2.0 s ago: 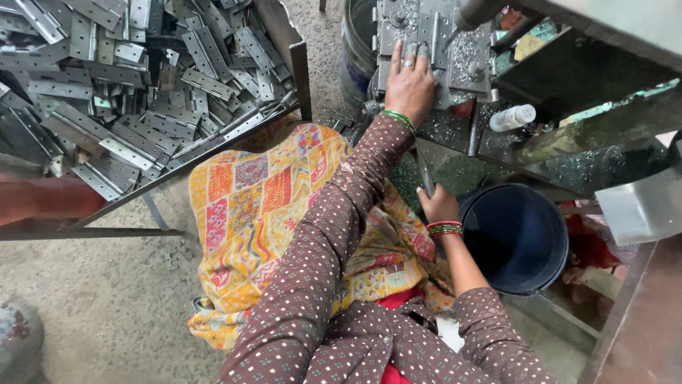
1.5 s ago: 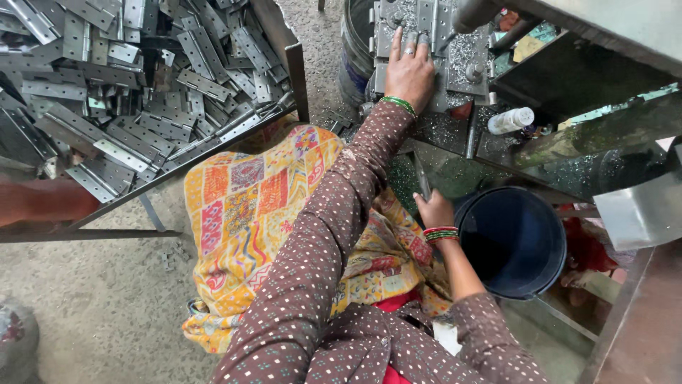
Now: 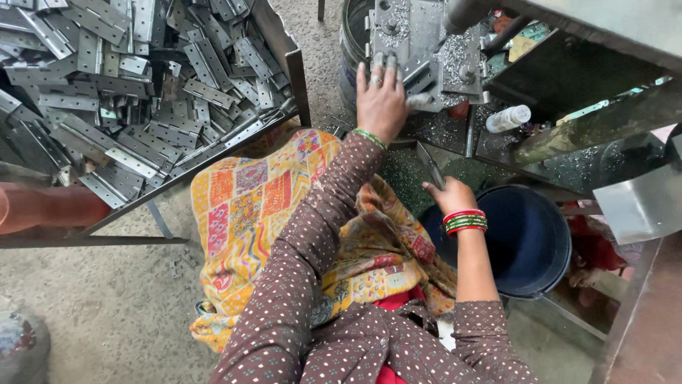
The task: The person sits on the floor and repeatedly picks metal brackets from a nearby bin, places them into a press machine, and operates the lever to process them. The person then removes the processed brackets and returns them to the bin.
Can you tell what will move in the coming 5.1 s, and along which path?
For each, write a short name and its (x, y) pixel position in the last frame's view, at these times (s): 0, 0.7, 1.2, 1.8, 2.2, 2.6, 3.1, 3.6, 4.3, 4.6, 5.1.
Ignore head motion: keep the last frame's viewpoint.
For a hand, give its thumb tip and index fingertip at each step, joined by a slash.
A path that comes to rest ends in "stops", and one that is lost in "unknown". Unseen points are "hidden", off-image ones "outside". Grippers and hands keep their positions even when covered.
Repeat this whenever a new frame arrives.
metal press lever: (432, 169) (422, 174) (430, 166) (434, 166) (426, 170) (421, 180) (429, 177) (429, 168) (434, 158) (438, 160) (435, 166)
steel hinge: (416, 78) (423, 67) (424, 53) (425, 46) (424, 37) (423, 49) (427, 35) (423, 25) stops
steel hinge: hidden hidden hidden hidden hidden hidden hidden hidden (135, 145) (144, 131) (381, 56)
left hand: (422, 96)/(397, 63) (420, 90)/(417, 72) (422, 79)/(418, 69) (421, 81)/(419, 77) (419, 76)/(416, 67) (419, 81)/(416, 71) (422, 72)/(418, 68) (387, 96)/(390, 72) (160, 152)/(133, 153) (149, 134)/(125, 135) (354, 70)/(354, 39)
right hand: (425, 185)/(443, 190) (419, 188)/(430, 194) (425, 185)/(442, 189) (426, 187)/(445, 194) (420, 187)/(436, 192) (415, 191)/(428, 195) (423, 190)/(436, 195) (421, 183)/(436, 187) (432, 184)/(449, 196) stops

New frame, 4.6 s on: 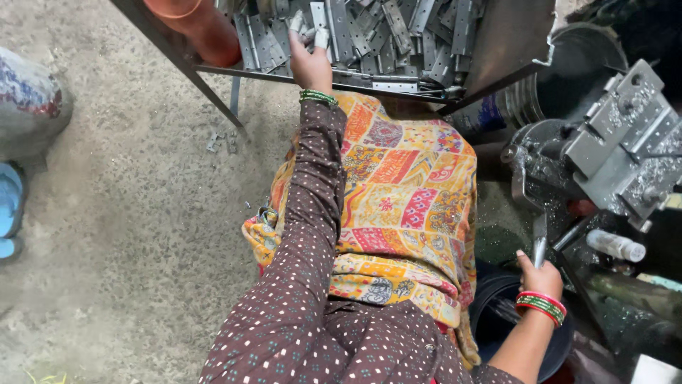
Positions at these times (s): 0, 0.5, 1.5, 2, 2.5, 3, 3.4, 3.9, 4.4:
metal press lever: (540, 237) (525, 237) (525, 244) (497, 241) (499, 241) (503, 237) (508, 242) (497, 241) (521, 246)
steel hinge: (318, 29) (621, 134) (596, 170) (608, 167) (611, 156) (616, 141) (612, 145) (620, 137) hidden
left hand: (320, 34)/(299, 19) (582, 126)/(614, 102) (582, 195)/(592, 165) (585, 191)/(589, 173) (584, 179)/(588, 165) (590, 167)/(588, 164) (584, 166)/(585, 155) (591, 161)/(590, 153) (575, 226)/(590, 214)
right hand: (518, 252)/(522, 268) (511, 251)/(517, 264) (513, 254)/(521, 268) (484, 250)/(488, 260) (486, 248)/(489, 257) (492, 247)/(498, 262) (493, 252)/(499, 263) (484, 251)/(487, 265) (506, 255)/(514, 269)

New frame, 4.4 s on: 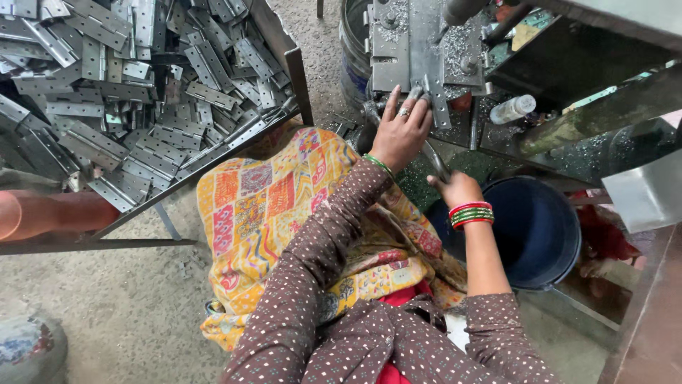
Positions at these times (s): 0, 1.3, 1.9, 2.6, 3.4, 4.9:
metal press lever: (436, 162) (428, 167) (424, 172) (421, 174) (422, 170) (430, 147)
steel hinge: (432, 103) (423, 64) (422, 61) (423, 56) (423, 37) (404, 17)
left hand: (425, 126)/(429, 108) (422, 87)/(417, 68) (421, 83)/(415, 62) (423, 81)/(416, 64) (419, 78)/(416, 69) (186, 119)/(169, 103)
right hand: (428, 179)/(448, 184) (425, 183)/(440, 186) (419, 183)/(432, 188) (417, 185)/(429, 191) (418, 186)/(430, 190) (425, 171)/(436, 180)

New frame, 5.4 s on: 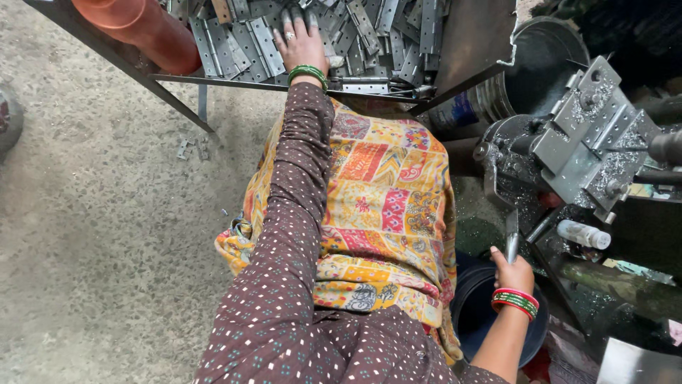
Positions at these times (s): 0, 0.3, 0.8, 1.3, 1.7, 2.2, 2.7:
metal press lever: (513, 234) (512, 236) (509, 233) (492, 235) (496, 235) (494, 241) (489, 241)
steel hinge: (302, 27) (303, 24) (340, 37) (610, 148) (560, 166) (549, 184) (565, 166)
left hand: (324, 55)/(310, 20) (308, 41)/(304, 5) (344, 40)/(357, 31) (580, 165)/(597, 163) (527, 194)/(561, 185) (523, 209)/(541, 184) (549, 185)/(556, 165)
right hand: (493, 249)/(494, 263) (494, 252)/(495, 265) (491, 248)/(493, 263) (478, 247)/(484, 261) (481, 247)/(487, 260) (481, 250)/(489, 260) (475, 252)/(482, 266)

